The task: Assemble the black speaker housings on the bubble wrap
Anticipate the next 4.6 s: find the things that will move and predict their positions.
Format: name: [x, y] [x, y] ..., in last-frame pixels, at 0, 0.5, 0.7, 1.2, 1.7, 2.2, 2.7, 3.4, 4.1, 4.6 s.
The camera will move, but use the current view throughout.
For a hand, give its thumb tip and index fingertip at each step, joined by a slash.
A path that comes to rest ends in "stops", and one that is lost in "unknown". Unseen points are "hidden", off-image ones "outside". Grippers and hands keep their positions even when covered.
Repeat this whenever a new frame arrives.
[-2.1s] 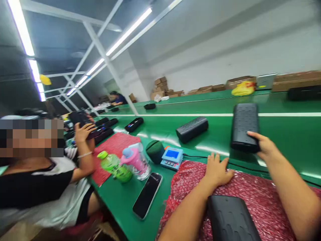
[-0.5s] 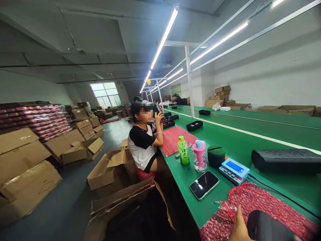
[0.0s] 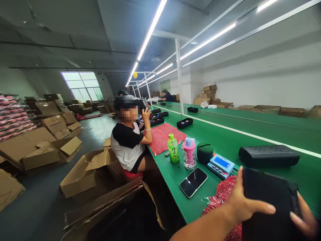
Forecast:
black speaker: [270, 204] [265, 188] [267, 188] [274, 190] [276, 192] [266, 186] [262, 183] stops
left hand: [280, 219]/[247, 170] [278, 171]/[255, 146] [278, 169]/[254, 145] [285, 181]/[254, 148] [283, 178]/[255, 147] [282, 174]/[257, 146] [281, 173]/[258, 146] [277, 171]/[256, 147] stops

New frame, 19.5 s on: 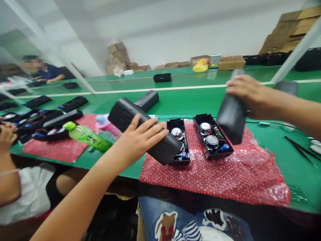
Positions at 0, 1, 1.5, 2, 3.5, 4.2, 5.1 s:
black speaker housing: [144, 131] [180, 142] [179, 139] [179, 140] [181, 140] [181, 140] [165, 145]
black speaker housing: [233, 109] [211, 135] [214, 134] [213, 134] [213, 135] [214, 136] [204, 139]
left hand: [151, 141]/[166, 133] [191, 142]/[182, 124] [188, 140]/[180, 122] [188, 140]/[180, 123] [188, 138]/[181, 123] [181, 115]/[169, 101] [172, 136]/[158, 125]
right hand: [246, 99]/[231, 108] [195, 133]/[202, 117] [200, 131]/[205, 116] [199, 131]/[205, 115] [197, 131]/[204, 116] [200, 112]/[206, 99] [194, 125]/[198, 119]

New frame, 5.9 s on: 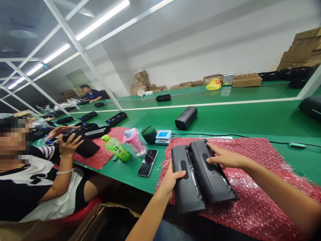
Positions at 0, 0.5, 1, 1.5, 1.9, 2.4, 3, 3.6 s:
left hand: [186, 172]/[176, 157] [184, 170]/[172, 159] [186, 170]/[172, 159] [186, 172]/[171, 161] [186, 173]/[171, 161] stops
right hand: [207, 160]/[204, 144] [209, 164]/[208, 147] stops

